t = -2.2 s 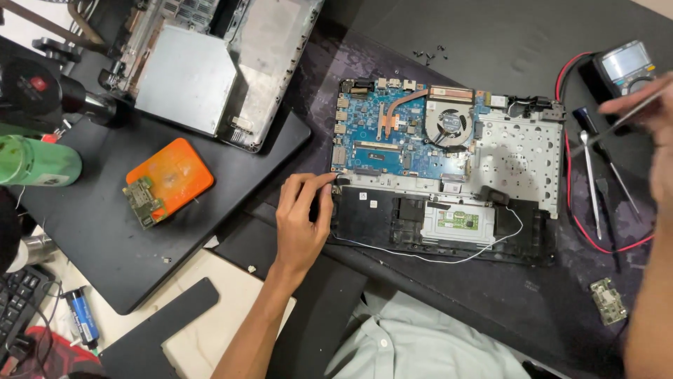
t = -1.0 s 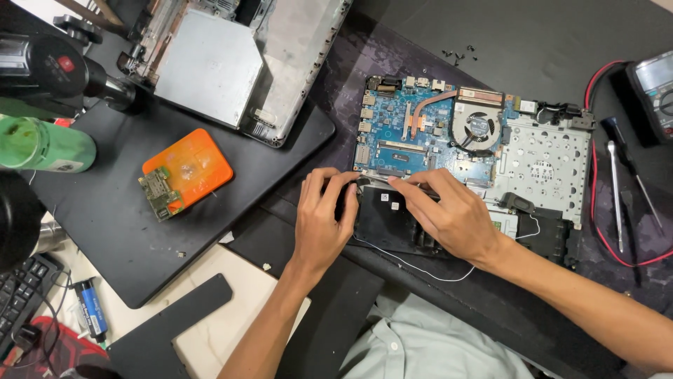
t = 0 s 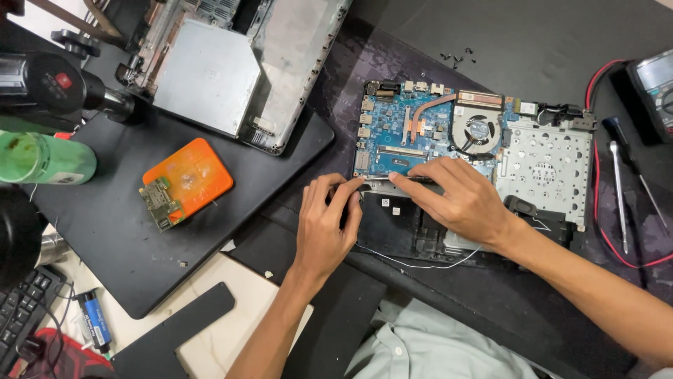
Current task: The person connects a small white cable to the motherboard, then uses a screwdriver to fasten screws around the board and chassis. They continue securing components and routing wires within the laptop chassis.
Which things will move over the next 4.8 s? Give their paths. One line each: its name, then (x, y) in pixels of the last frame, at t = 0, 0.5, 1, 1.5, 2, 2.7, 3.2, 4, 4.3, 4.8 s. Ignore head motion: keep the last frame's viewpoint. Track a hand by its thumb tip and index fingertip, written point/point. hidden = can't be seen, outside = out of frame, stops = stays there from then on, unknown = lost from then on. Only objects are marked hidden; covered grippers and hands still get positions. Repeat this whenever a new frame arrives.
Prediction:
metal tweezers: (403, 178) (403, 174) (412, 176) (441, 149) (576, 157) (604, 255) (604, 241) (441, 57) (427, 56) (459, 26)
open laptop chassis with blue motherboard: (472, 176) (472, 176) (472, 176) (472, 176) (472, 176) (467, 173) (460, 172) (461, 186) (456, 180) (456, 180)
thin white speaker cable: (431, 267) (431, 265) (433, 262) (448, 271) (453, 270) (434, 263) stops
left hand: (356, 197)/(360, 179) (353, 187)/(357, 168) (353, 188)/(356, 183) (352, 189)/(352, 184) (362, 200)/(361, 172) (363, 232)/(345, 188) (360, 236)/(346, 196) (366, 248)/(344, 206) (362, 246)/(342, 203) (359, 243)/(340, 201)
right hand: (412, 194)/(394, 175) (411, 193)/(393, 174) (422, 192)/(395, 171) (457, 168)/(442, 147) (571, 168)/(579, 156) (567, 249)/(594, 263) (567, 240)/(595, 267) (429, 69)/(432, 55) (429, 65)/(423, 54) (445, 40)/(446, 33)

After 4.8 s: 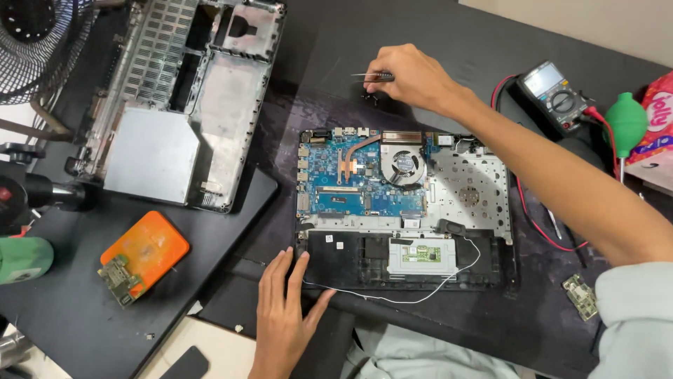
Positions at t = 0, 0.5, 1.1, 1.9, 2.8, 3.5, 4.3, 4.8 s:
metal tweezers: (379, 76) (400, 81) (409, 66) (439, 121) (349, 226) (352, 217) (350, 217) (357, 225)
open laptop chassis with blue motherboard: (404, 211) (404, 211) (413, 204) (404, 196) (407, 191) stops
thin white speaker cable: (394, 301) (394, 301) (394, 301) (394, 301) (380, 288) stops
left hand: (329, 288)/(302, 251) (332, 287)/(301, 252) (322, 269)/(295, 236) (307, 258)/(293, 246) (298, 255)/(291, 242) (298, 259)/(294, 237) (301, 266)/(300, 236) (303, 267)/(306, 241)
right hand: (370, 89)/(369, 83) (382, 97)/(391, 85) (390, 79)/(406, 71) (438, 109)/(439, 96) (337, 240)/(331, 227) (339, 232)/(339, 221) (337, 231)/(337, 219) (342, 241)/(340, 229)

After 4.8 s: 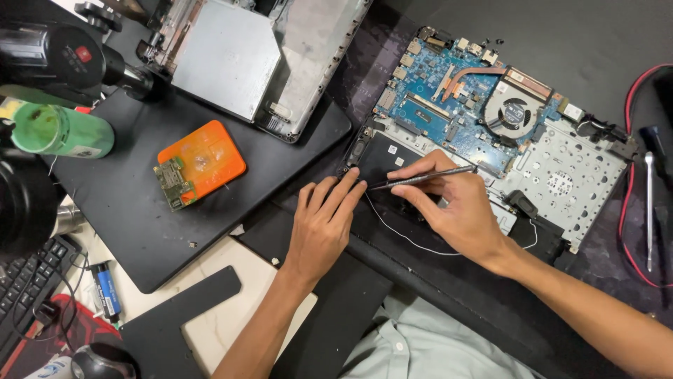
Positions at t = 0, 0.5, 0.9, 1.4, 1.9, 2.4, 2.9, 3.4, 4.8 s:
metal tweezers: (423, 178) (426, 199) (429, 194) (439, 175) (438, 171) (461, 210) (461, 219) (475, 222) (455, 226)
thin white speaker cable: (431, 252) (428, 250) (431, 253) (435, 252) (443, 248) (436, 250) (434, 247) (429, 215) (424, 252)
left hand: (349, 207)/(360, 181) (348, 208)/(361, 182) (349, 209)/(362, 182) (352, 211)/(366, 184) (358, 214)/(380, 185) (366, 217)/(381, 186) (367, 219)/(382, 187) (366, 223)/(384, 191) (369, 224)/(390, 195)
right hand: (401, 191)/(402, 177) (403, 210)/(405, 196) (403, 207)/(405, 195) (414, 189)/(422, 179) (413, 185)/(421, 174) (435, 218)/(440, 205) (431, 227)/(435, 217) (440, 221)/(447, 213) (426, 229)/(430, 222)

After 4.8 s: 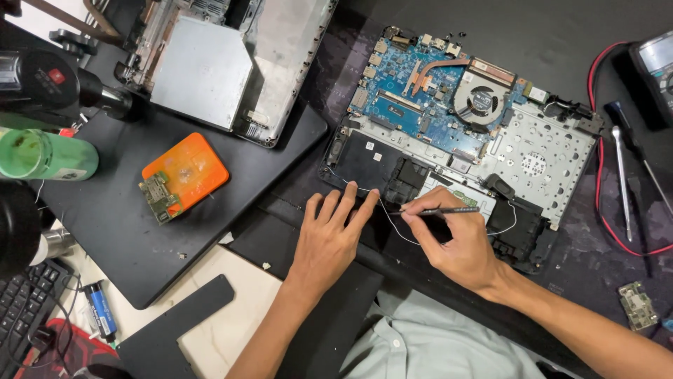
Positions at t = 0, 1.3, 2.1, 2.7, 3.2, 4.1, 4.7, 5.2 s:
metal tweezers: (435, 212) (446, 213) (466, 250) (484, 238) (462, 240) (472, 229) (476, 238) (478, 237)
thin white speaker cable: (410, 241) (417, 232) (419, 234) (426, 214) (417, 228) (425, 223) (426, 225) (427, 228)
left hand: (355, 220)/(371, 189) (359, 225)/(377, 198) (355, 225)/(390, 201) (358, 223)/(392, 203) (365, 227)/(392, 204) (370, 231)/(403, 208) stops
right hand: (408, 218)/(411, 211) (420, 218)/(424, 212) (436, 249)/(440, 238) (449, 231)/(453, 226) (433, 241)/(436, 234) (442, 230)/(447, 224) (447, 240)/(450, 231) (448, 236)/(454, 229)

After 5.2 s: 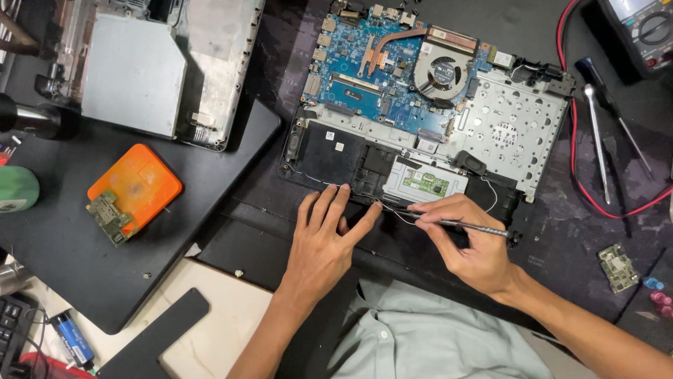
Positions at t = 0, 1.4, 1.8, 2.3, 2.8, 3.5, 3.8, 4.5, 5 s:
metal tweezers: (454, 223) (451, 229) (448, 197) (441, 249) (530, 231) (479, 234) (458, 239) (445, 255) (435, 255)
thin white speaker cable: (402, 218) (402, 219) (404, 217) (401, 214) (411, 219) stops
left hand: (342, 223)/(377, 200) (342, 228)/(377, 203) (342, 227)/(378, 203) (353, 233)/(386, 210) (359, 236)/(395, 213) (373, 241)/(397, 220) stops
right hand: (424, 224)/(429, 217) (420, 229)/(421, 223) (421, 209)/(425, 200) (421, 236)/(422, 232) (478, 232)/(485, 224) (463, 246)/(470, 231) (444, 232)/(442, 214) (442, 238)/(431, 225) (437, 250)/(423, 229)

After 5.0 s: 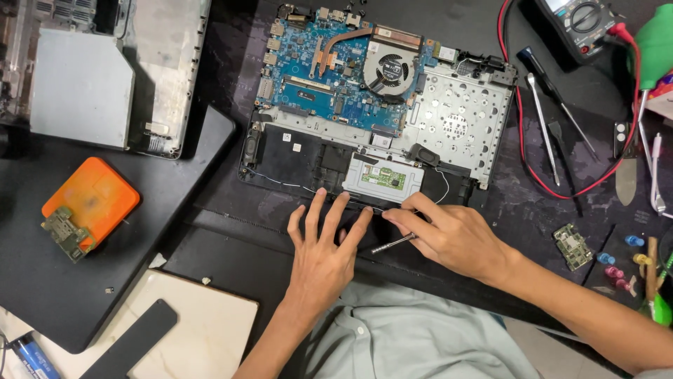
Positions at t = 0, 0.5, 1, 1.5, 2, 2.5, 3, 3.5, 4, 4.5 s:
metal tweezers: (404, 240) (423, 243) (420, 248) (419, 247) (425, 247) (423, 246) (421, 246) (481, 205) (464, 181) (513, 242)
thin white speaker cable: (379, 210) (387, 211) (391, 212) (392, 212) (394, 212) (396, 214) (395, 214) (385, 214) (391, 212) (377, 208)
small black laptop speaker: (424, 156) (424, 156) (424, 156) (424, 156) (424, 156) (424, 156) (424, 156) (424, 156) (450, 165) (517, 225)
left hand: (344, 235)/(367, 210) (365, 240)/(381, 212) (369, 240)/(382, 214) (371, 241)/(384, 214) (369, 238)/(390, 214) (370, 240)/(391, 216) (368, 238)/(392, 216) (378, 243)/(402, 220) (378, 241)/(409, 219) (399, 254)/(414, 219)
right hand: (406, 235)/(391, 215) (415, 231)/(404, 216) (421, 229)/(411, 215) (425, 238)/(410, 220) (437, 239)/(413, 218) (431, 237)/(418, 222) (443, 239)/(421, 220) (462, 199)/(445, 181) (447, 190)/(448, 160) (491, 245)/(490, 226)

